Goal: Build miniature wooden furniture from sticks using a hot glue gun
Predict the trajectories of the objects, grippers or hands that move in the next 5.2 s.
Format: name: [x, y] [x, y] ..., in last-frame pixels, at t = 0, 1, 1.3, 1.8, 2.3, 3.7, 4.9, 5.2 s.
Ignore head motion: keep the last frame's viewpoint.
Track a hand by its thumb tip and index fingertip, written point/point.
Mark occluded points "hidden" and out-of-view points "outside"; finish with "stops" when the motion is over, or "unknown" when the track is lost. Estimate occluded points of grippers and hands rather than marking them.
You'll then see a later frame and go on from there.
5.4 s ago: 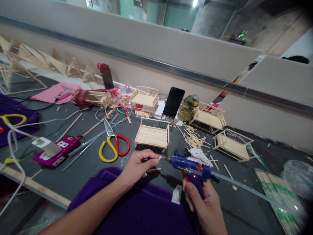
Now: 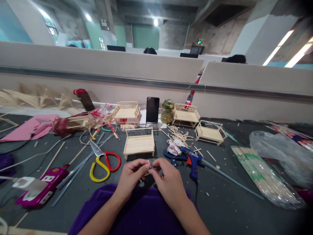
short wooden stick: [149, 164] [158, 161] [157, 162] stops
right hand: [154, 170]/[153, 170] [161, 164]/[159, 165] stops

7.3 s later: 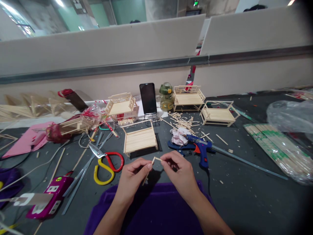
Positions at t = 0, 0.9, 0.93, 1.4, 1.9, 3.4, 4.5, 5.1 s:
right hand: [164, 163]/[161, 163] [164, 163]/[161, 163] [164, 163]/[161, 162] [165, 162]/[161, 157] [164, 160]/[161, 160] [165, 157]/[161, 160] [168, 157]/[163, 149] [166, 162]/[160, 154]

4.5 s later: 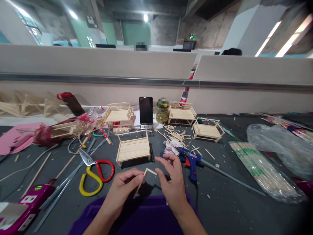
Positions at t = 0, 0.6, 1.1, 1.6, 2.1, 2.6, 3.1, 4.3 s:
right hand: [161, 168]/[157, 159] [159, 172]/[153, 164] [158, 170]/[157, 178] [164, 167]/[161, 160] [165, 170]/[160, 161] [157, 171]/[153, 174] [158, 171]/[155, 173] [160, 169]/[154, 165]

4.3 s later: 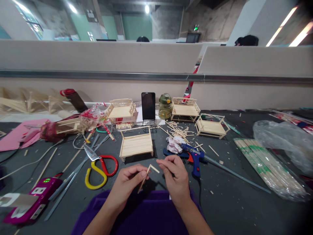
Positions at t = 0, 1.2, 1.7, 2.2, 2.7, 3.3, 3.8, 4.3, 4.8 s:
right hand: [163, 164]/[157, 161] [163, 165]/[157, 166] [163, 165]/[158, 170] [163, 165]/[160, 167] [165, 164]/[162, 170] [179, 157]/[176, 158] [203, 151]/[199, 150] [177, 159]/[174, 156] [159, 172]/[158, 174]

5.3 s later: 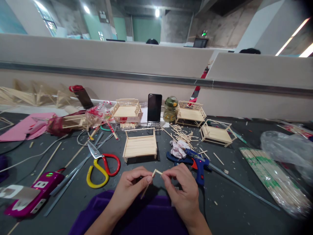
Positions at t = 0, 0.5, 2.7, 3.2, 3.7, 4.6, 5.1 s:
red and yellow scissors: [101, 161] [101, 161] [132, 201] [157, 186] [176, 173] [178, 171] [192, 177]
longer wooden stick: [148, 183] [148, 184] [134, 135] [162, 130] [167, 137] [168, 144] [154, 139]
short wooden stick: [159, 172] [159, 172] [148, 119] [171, 118] [175, 125] [178, 132] [160, 128]
left hand: [153, 177]/[155, 178] [153, 177]/[155, 180] [139, 126]/[142, 126] [168, 124]/[167, 126] [173, 130]/[172, 133] [175, 137]/[173, 139] [160, 130]/[160, 133]
right hand: [165, 176]/[164, 180] [166, 178]/[163, 175] outside/[129, 209] unknown

